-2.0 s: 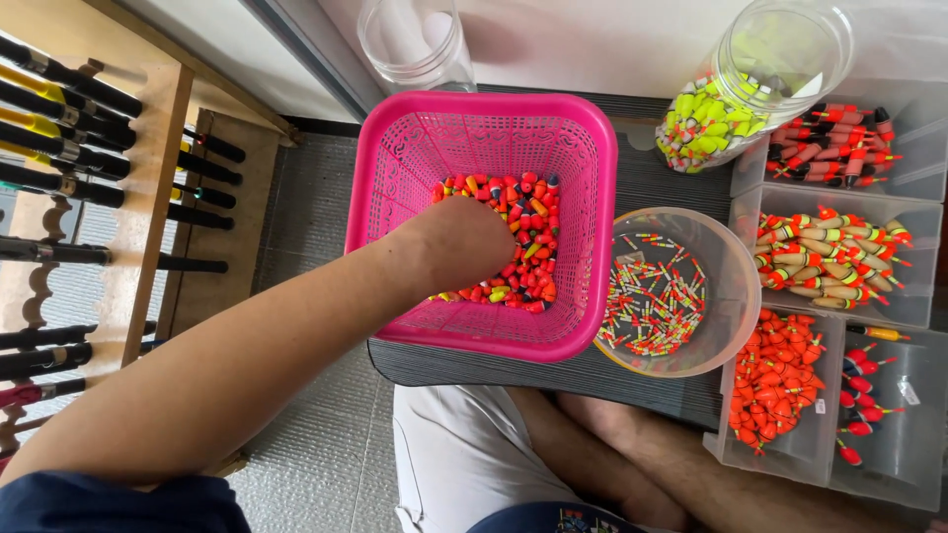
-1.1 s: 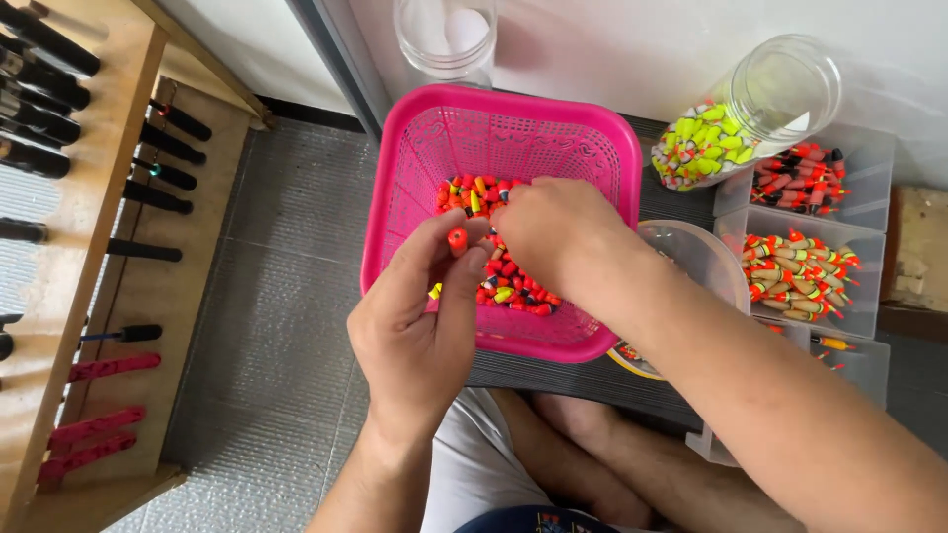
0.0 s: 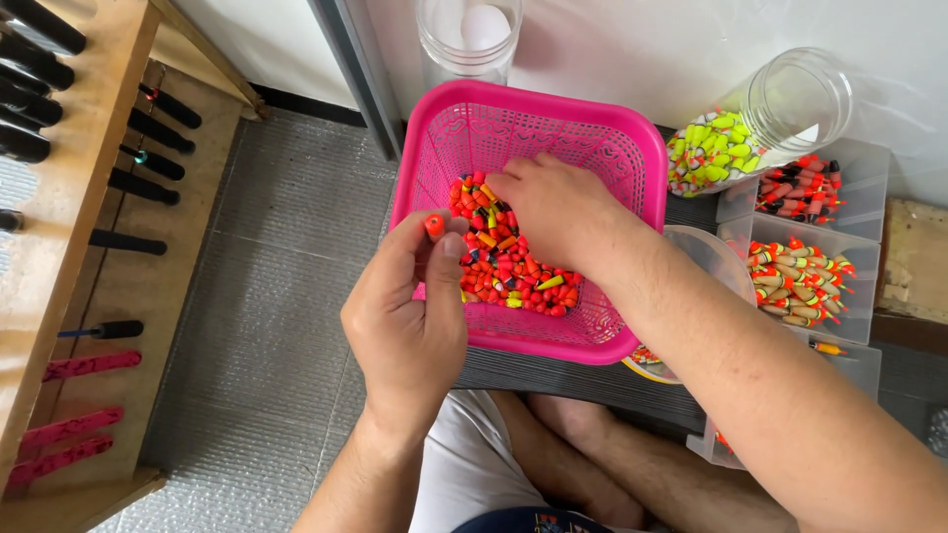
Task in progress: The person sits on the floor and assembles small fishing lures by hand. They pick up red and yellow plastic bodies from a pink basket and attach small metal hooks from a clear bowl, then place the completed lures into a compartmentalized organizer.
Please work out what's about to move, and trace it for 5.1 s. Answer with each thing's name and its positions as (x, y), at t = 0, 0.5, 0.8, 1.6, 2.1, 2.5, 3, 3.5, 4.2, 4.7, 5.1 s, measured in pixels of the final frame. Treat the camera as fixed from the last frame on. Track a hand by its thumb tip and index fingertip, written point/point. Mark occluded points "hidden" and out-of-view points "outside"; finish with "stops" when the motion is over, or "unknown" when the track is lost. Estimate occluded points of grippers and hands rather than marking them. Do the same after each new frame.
red float body: (434, 225) (438, 223) (437, 215) (428, 217) (430, 215) (436, 223) (448, 222) (464, 220) (467, 331) (511, 339) (529, 388)
yellow and white float body: hidden hidden hidden hidden hidden hidden hidden hidden (481, 264) (528, 325) (553, 397)
left hand: (445, 241)/(442, 218) (448, 240)/(445, 218) (448, 240)/(449, 208) (438, 233)/(446, 217) (438, 232)/(446, 218) (445, 241)/(454, 230) (456, 242)/(461, 230) (466, 241)/(466, 232) (467, 341)/(467, 321) (518, 360)/(524, 329) (544, 413)/(551, 375)
right hand: (530, 219)/(493, 184) (511, 213)/(496, 204) (515, 224)/(515, 237) (494, 244)/(463, 236) (491, 240)/(473, 239) (480, 264)/(480, 277) (476, 269)/(482, 278) (487, 270)/(485, 283) (495, 267)/(500, 271) (540, 347)/(513, 333) (609, 422)/(594, 404)

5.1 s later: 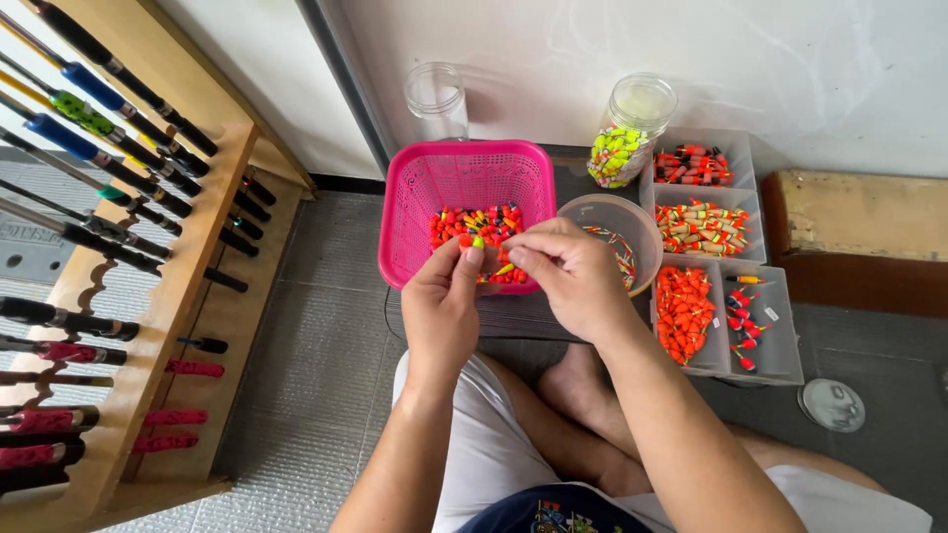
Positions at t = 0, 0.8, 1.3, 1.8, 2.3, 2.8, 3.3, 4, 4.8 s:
red float body: (465, 241) (526, 360) (565, 388) (570, 348) (583, 324) (565, 317) (559, 315) (562, 321) (572, 322)
yellow and white float body: (478, 243) (538, 368) (575, 391) (579, 341) (591, 314) (574, 311) (567, 309) (571, 315) (579, 315)
wooden float body with orange cap: hidden hidden hidden (595, 339) (604, 314) (587, 309) (581, 305) (583, 312) (592, 312)
left hand: (474, 252)/(480, 237) (535, 380)/(543, 357) (581, 406)/(586, 397) (603, 355)/(602, 343) (604, 317)/(609, 306) (588, 314)/(591, 302) (580, 312)/(583, 303) (584, 319)/(584, 310) (592, 320)/(594, 309)
right hand: (511, 251)/(502, 243) (563, 387)/(561, 374) (586, 392)/(587, 388) (608, 322)/(594, 329) (647, 253)/(641, 245) (637, 225)/(631, 217) (586, 247)/(590, 250) (582, 258)/(584, 253) (597, 298)/(593, 298)

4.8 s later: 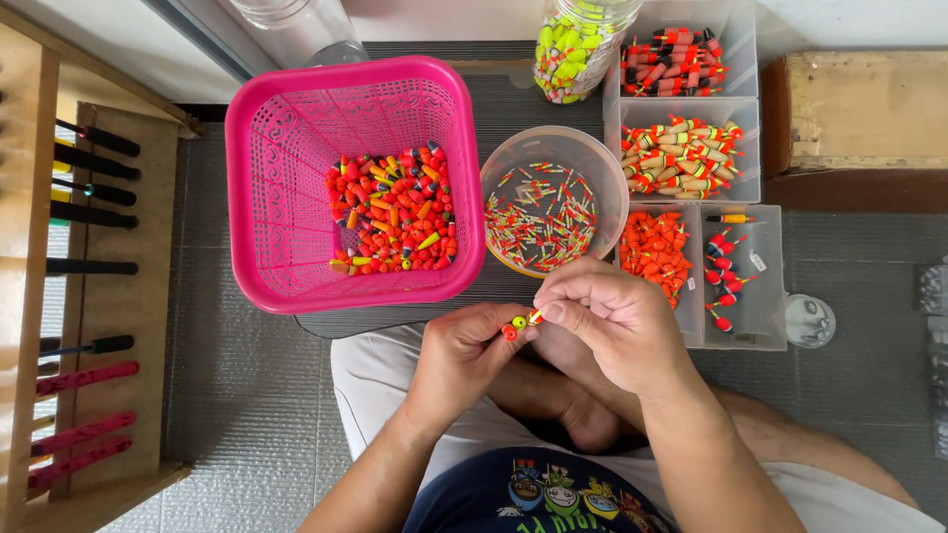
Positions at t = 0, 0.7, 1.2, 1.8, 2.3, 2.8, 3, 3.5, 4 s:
red float body: (510, 333) (515, 338) (523, 319) (514, 320) (499, 329) (499, 326) (498, 329) (502, 337) (502, 342)
yellow and white float body: (518, 323) (522, 328) (535, 315) (631, 115) hidden hidden hidden hidden hidden
thin striped float stem: (539, 312) (531, 323) (539, 303) (661, 97) hidden hidden hidden hidden hidden
left hand: (534, 328)/(537, 313) (534, 334)/(541, 325) (544, 332)/(541, 342) (546, 329)/(545, 346) (531, 335)/(526, 364) (531, 332)/(531, 346) (528, 333)/(528, 345) (532, 339)/(530, 328) (535, 341)/(534, 328)
right hand: (539, 307)/(533, 306) (535, 314)/(534, 325) (564, 284)/(537, 274) (667, 98)/(642, 100) outside (531, 191)/(544, 201) (542, 190)/(542, 206) (512, 213)/(530, 209) (523, 216)/(529, 213)

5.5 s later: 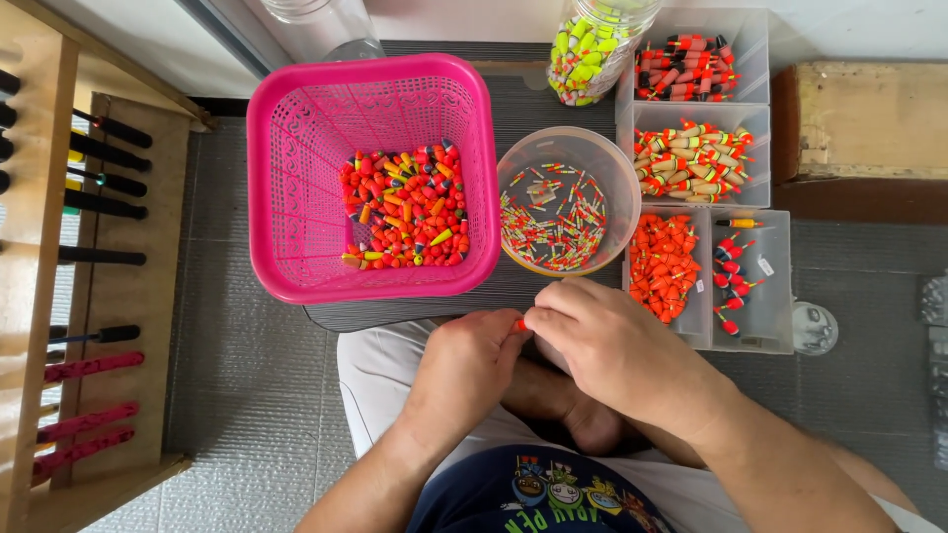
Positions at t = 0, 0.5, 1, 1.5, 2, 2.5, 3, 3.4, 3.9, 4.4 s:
red float body: (518, 324) (533, 317) (507, 318) (502, 312) (502, 311) (510, 319) (515, 329) (505, 316) (495, 321) (506, 321)
wooden float body with orange cap: hidden (553, 308) (523, 309) (519, 303) (520, 300) (528, 307) (532, 319) (523, 305) (513, 311) (523, 313)
thin striped float stem: hidden hidden hidden hidden (548, 246) (539, 296) (542, 308) (594, 218) hidden hidden
left hand: (524, 332)/(526, 319) (550, 324)/(555, 313) (525, 323)/(530, 328) (525, 314)/(519, 339) (524, 310)/(528, 327) (531, 320)/(536, 327) (527, 333)/(534, 323) (524, 317)/(533, 311) (515, 324)/(518, 336) (524, 323)/(523, 343)
right hand: (543, 321)/(534, 329) (595, 202)/(583, 194) (560, 204)/(555, 207) (544, 213)/(541, 227) (552, 239)/(550, 237) (547, 289)/(539, 292) (552, 299)/(546, 305) (600, 217)/(596, 211) (598, 213)/(583, 218) (581, 220)/(580, 226)

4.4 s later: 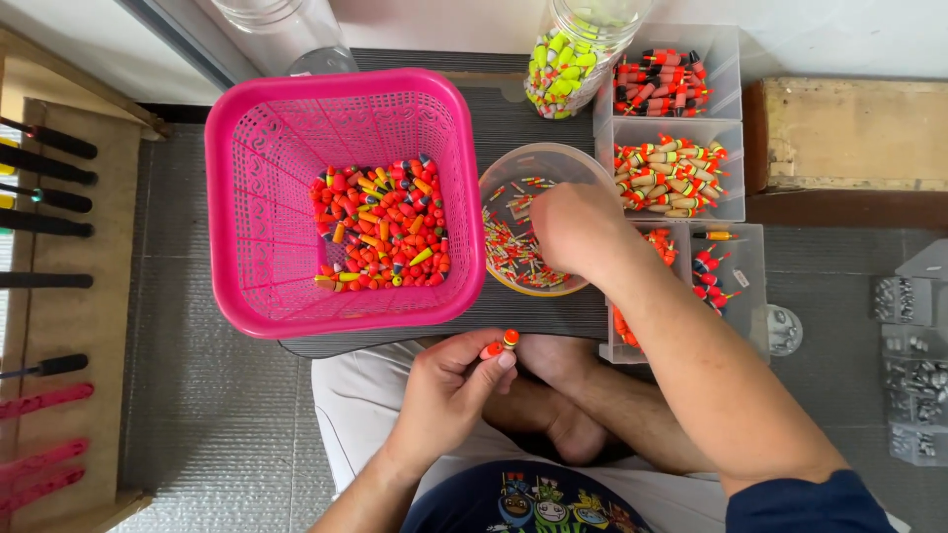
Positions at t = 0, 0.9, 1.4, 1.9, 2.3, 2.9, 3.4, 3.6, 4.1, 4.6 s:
red float body: (492, 349) (510, 336) (505, 333) (505, 335) (517, 330) (512, 330) (507, 340) stops
wooden float body with orange cap: (510, 341) (529, 325) (523, 321) (531, 320) (537, 318) (531, 323) (528, 331) (531, 337) (530, 330) (531, 329)
thin striped float stem: hidden (572, 239) (553, 302) (519, 332) hidden hidden hidden hidden hidden hidden
thin striped float stem: hidden hidden (569, 313) (571, 307) (573, 302) (576, 296) (545, 315) stops
left hand: (511, 352)/(511, 372) (533, 337)/(528, 364) (523, 336)/(532, 332) (523, 336)/(531, 325) (538, 334)/(543, 332) (531, 337)/(544, 345) (529, 347)/(538, 346) (531, 352)/(546, 344) (526, 346)/(536, 341) (527, 347)/(537, 340)
right hand: (561, 236)/(560, 241) (574, 253)/(569, 243) (556, 294)/(551, 290) (521, 325)/(520, 326) (541, 324)/(535, 306) (583, 289)/(578, 273) (550, 308)/(552, 299) (542, 313)/(543, 305) (547, 318)/(551, 309) (551, 312)/(559, 304)

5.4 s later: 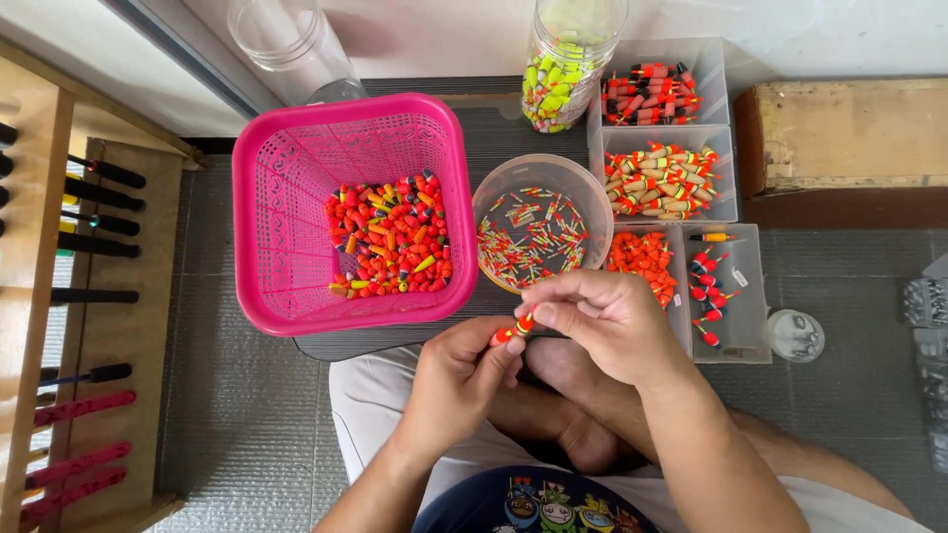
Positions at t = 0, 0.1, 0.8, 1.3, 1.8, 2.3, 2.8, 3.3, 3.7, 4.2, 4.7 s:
pink plastic basket: (354, 215) (354, 215) (354, 215) (354, 215) (354, 215) (354, 215) (371, 226) (369, 231) stops
red float body: (504, 336) (508, 331) (512, 311) (499, 316) (520, 330) hidden hidden hidden hidden hidden hidden
wooden float body with orange cap: (524, 326) (530, 322) (577, 282) (722, 187) hidden hidden hidden hidden hidden hidden hidden
thin striped float stem: hidden hidden (514, 297) (496, 298) (523, 316) hidden hidden hidden hidden hidden hidden
thin striped float stem: (532, 315) (539, 306) (593, 268) (749, 176) hidden hidden hidden hidden hidden hidden hidden
left hand: (520, 340)/(532, 335) (525, 335)/(539, 335) (529, 319)/(548, 321) (512, 326)/(539, 317) (535, 342)/(552, 349) (512, 400)/(526, 376) (270, 319)/(239, 263) (271, 338)/(246, 281) (276, 349)/(249, 285) stops
right hand: (537, 309)/(526, 286) (554, 294)/(533, 279) (596, 274)/(575, 259) (785, 162)/(720, 152) (538, 320)/(524, 304) (692, 75)/(707, 60) (431, 223)/(424, 219) (348, 278)/(362, 277) (348, 304)/(359, 283) (343, 307)/(354, 305) (345, 289)/(358, 287)

